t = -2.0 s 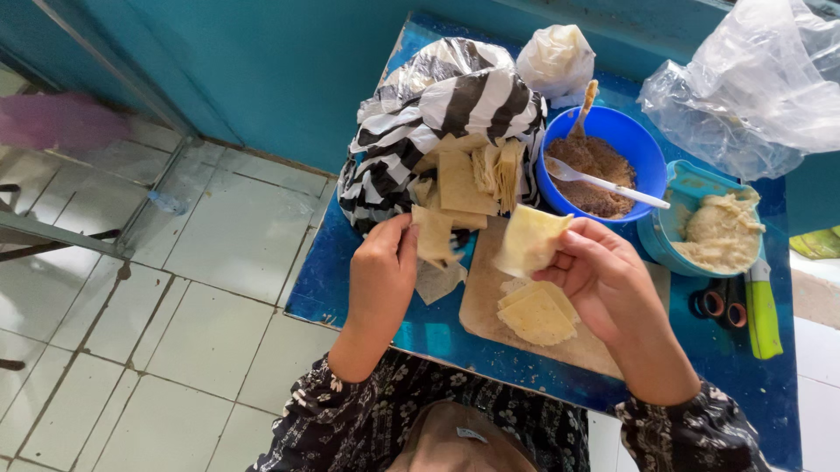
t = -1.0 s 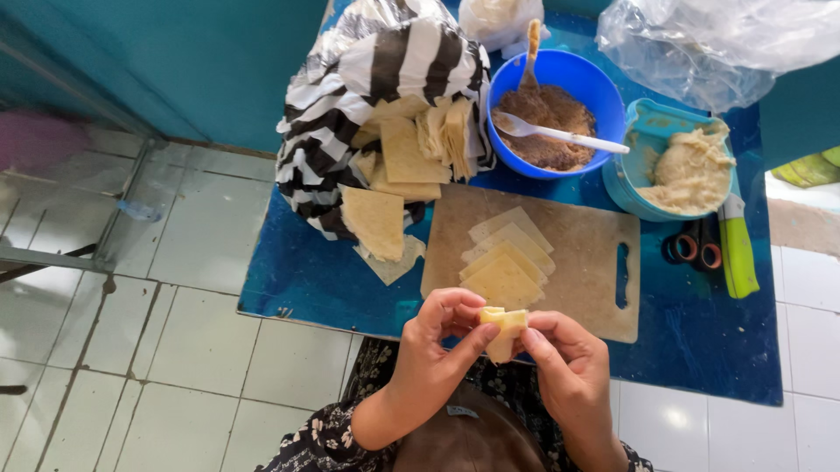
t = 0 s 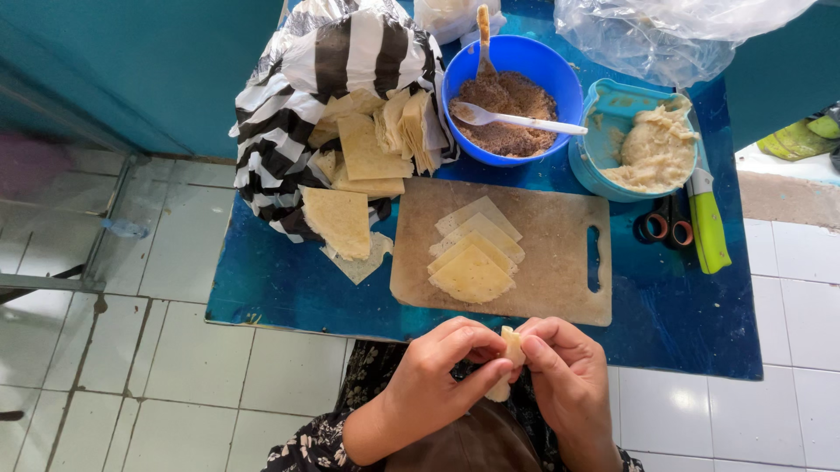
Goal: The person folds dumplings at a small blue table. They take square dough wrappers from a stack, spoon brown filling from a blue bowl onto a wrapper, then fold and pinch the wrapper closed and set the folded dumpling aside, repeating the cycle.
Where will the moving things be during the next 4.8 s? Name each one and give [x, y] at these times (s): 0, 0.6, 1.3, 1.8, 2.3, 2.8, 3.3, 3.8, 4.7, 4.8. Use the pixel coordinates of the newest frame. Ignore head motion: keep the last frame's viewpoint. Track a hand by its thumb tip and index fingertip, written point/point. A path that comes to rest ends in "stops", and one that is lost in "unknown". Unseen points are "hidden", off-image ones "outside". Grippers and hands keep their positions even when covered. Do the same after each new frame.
thin square dough wrapper: [507, 359] [493, 350] [500, 338] [495, 338] [496, 336] [492, 344] [474, 341] [525, 280] [493, 305] [493, 306]
left hand: [506, 365]/[498, 347] [494, 350]/[487, 339] [497, 353]/[495, 341] [491, 354]/[488, 342] [471, 337]/[473, 333] [444, 322]/[448, 323] [462, 317]/[470, 303] [373, 233]/[356, 192] [487, 311]/[503, 296] [483, 307]/[494, 298]
right hand: [534, 340]/[520, 341] [513, 356]/[507, 343] [513, 356]/[507, 347] [505, 362]/[501, 349] [533, 343]/[528, 338] [526, 340]/[523, 310] [516, 330]/[509, 316] [569, 283]/[565, 268] [524, 313]/[516, 273] [519, 310]/[517, 270]

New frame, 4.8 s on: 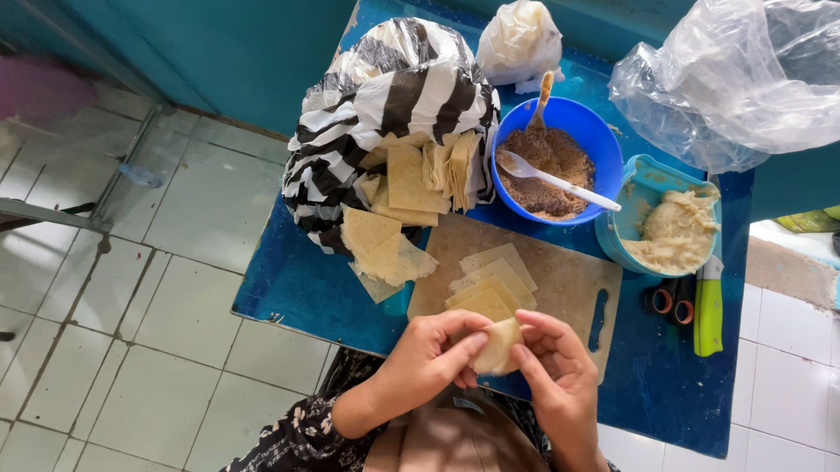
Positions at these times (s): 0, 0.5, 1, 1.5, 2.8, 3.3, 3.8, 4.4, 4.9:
thin square dough wrapper: [496, 346] [485, 324] [471, 329] [471, 329] [471, 329] [471, 329] [471, 329] [471, 329] hidden
dough wrapper with ragged edge: [365, 233] [365, 233] [365, 233] [365, 233] [432, 303] [375, 280] [354, 250] stops
torn dough wrapper: [400, 260] [400, 260] [411, 256] [462, 352] [604, 321] stops
thin square dough wrapper: hidden hidden hidden hidden hidden [472, 308] [460, 357] [472, 414] [485, 348]
left hand: [483, 339]/[495, 332] [472, 333]/[466, 318] [402, 268]/[395, 259] [441, 350]/[445, 338] [432, 316]/[431, 301] [345, 273]/[352, 268] [458, 339]/[463, 316] [460, 385]/[465, 372] [456, 329]/[454, 308]
right hand: [515, 346]/[521, 308] [504, 333]/[512, 318] [530, 331]/[530, 312] [491, 361]/[490, 348] [449, 316]/[448, 302] [534, 283]/[519, 275] [486, 330]/[493, 323] [484, 382]/[479, 355] [487, 338]/[501, 323]

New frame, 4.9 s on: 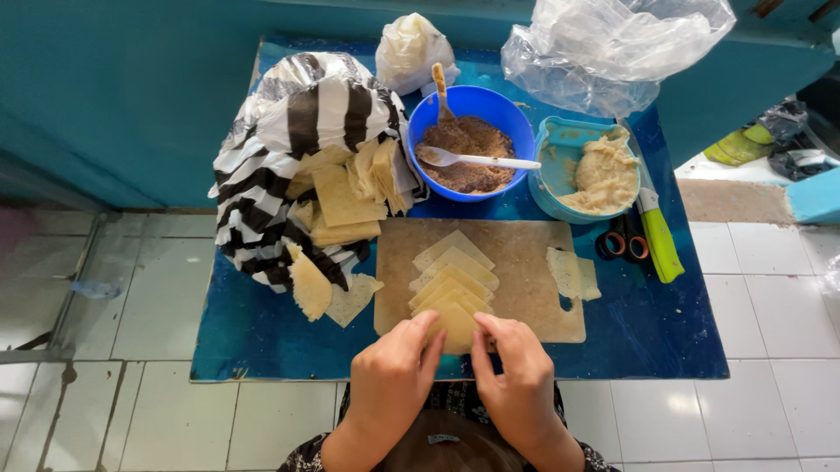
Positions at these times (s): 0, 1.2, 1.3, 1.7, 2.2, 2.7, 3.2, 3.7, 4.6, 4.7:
torn dough wrapper: [572, 274] [567, 263] [564, 270] [427, 335] [339, 279] stops
left hand: [441, 336]/[433, 315] [438, 335]/[437, 324] [438, 338]/[437, 323] [427, 343]/[429, 320] [327, 271]/[325, 251] [329, 276]/[321, 254] [333, 295]/[327, 283] [404, 329]/[402, 312] [438, 347]/[445, 320] [438, 346]/[446, 320]
right hand: [474, 335]/[482, 315] [567, 287]/[572, 275] [568, 283]/[575, 275] [463, 356]/[450, 338] [586, 236]/[578, 207] [593, 230]/[597, 216] [600, 228]/[609, 215] [598, 230]/[606, 215] [524, 331]/[471, 299] [516, 331]/[476, 298]

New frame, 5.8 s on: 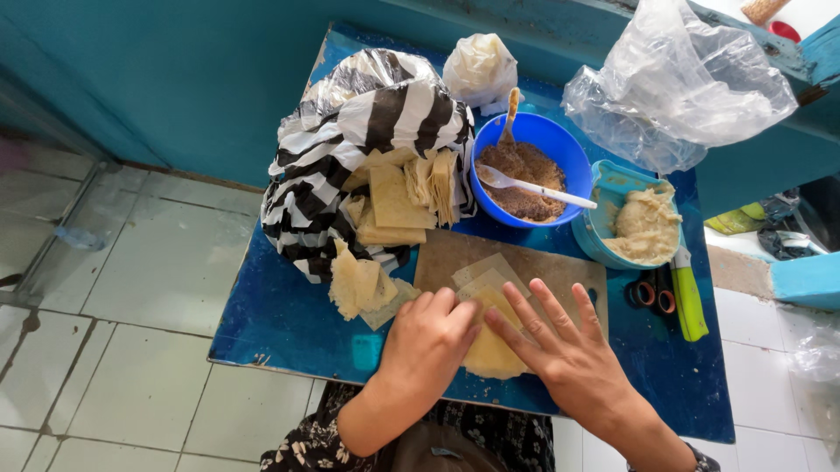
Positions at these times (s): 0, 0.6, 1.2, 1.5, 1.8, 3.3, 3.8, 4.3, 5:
left hand: [476, 328]/[474, 310] [473, 329]/[471, 300] [478, 331]/[473, 308] [474, 332]/[471, 298] [475, 335]/[472, 297] [470, 333]/[467, 296] [470, 335]/[468, 284] stops
right hand: [541, 345]/[490, 310] [540, 329]/[500, 306] [557, 311]/[511, 291] [541, 327]/[489, 291] [532, 316]/[492, 277] [615, 270]/[610, 252] [575, 299]/[575, 287] [543, 300]/[508, 264] [539, 291]/[516, 252]

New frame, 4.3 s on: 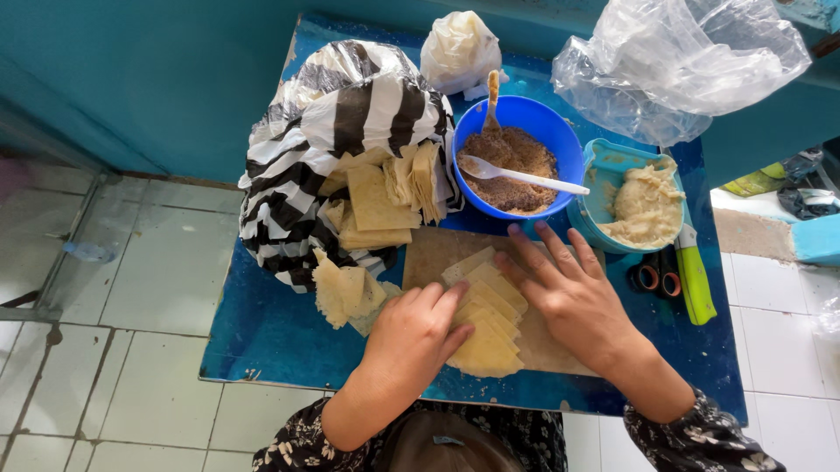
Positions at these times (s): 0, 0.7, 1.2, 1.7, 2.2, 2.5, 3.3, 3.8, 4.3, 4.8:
thin square dough wrapper: [486, 353] [486, 353] [486, 353] [486, 353] [486, 353] [486, 353] [483, 349] [531, 372] [554, 340] [562, 345]
left hand: [468, 333]/[464, 284] [465, 327]/[462, 280] [465, 326]/[462, 279] [457, 321]/[453, 279] [449, 303]/[451, 273] [454, 299]/[441, 296] [450, 306]/[435, 303] [454, 314]/[449, 309] [524, 366]/[530, 336] [522, 344]/[518, 331]
right hand: [543, 290]/[505, 255] [539, 280]/[513, 242] [544, 273]/[501, 230] [614, 271]/[609, 224] [509, 352]/[517, 299] [502, 349]/[513, 294] [494, 354]/[500, 294] [545, 362]/[554, 293] [570, 341]/[575, 290] [574, 348]/[580, 292]

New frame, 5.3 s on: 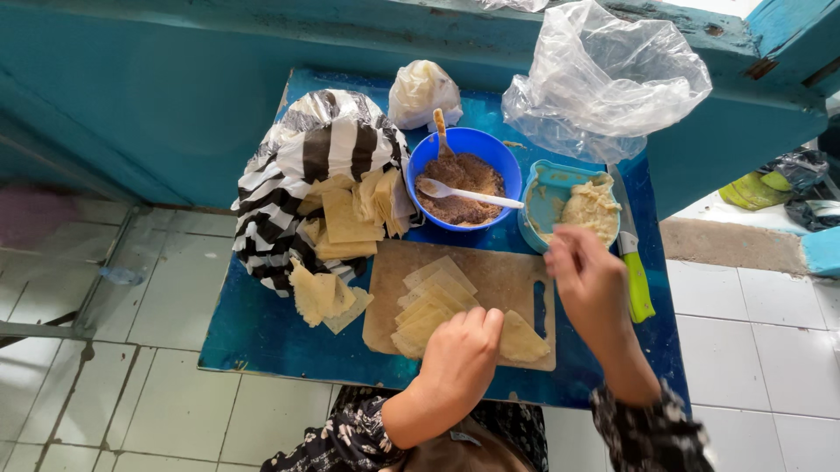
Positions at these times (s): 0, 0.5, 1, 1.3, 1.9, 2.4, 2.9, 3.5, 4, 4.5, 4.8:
white plastic spoon: [470, 195] [466, 172] [463, 184] [464, 193] [488, 193] [500, 191] [506, 191] [514, 195] [549, 208] [562, 356] [526, 369]
left hand: [485, 342]/[489, 335] [496, 355]/[498, 346] [495, 360]/[501, 345] [495, 359]/[502, 339] [490, 355]/[497, 338] [491, 354]/[497, 340] [492, 354]/[499, 337] [489, 354]/[497, 335] [489, 345]/[491, 333] [478, 342]/[479, 328] [478, 344]/[481, 325]
right hand: [552, 245]/[556, 230] [492, 167]/[488, 162] [494, 174]/[482, 178] [487, 192]/[477, 192] [523, 188]/[508, 187] [521, 187]/[514, 184] [535, 178]/[525, 182] [543, 185]/[532, 189] [610, 197]/[591, 200] [612, 374]/[594, 358] [564, 420]/[557, 403]

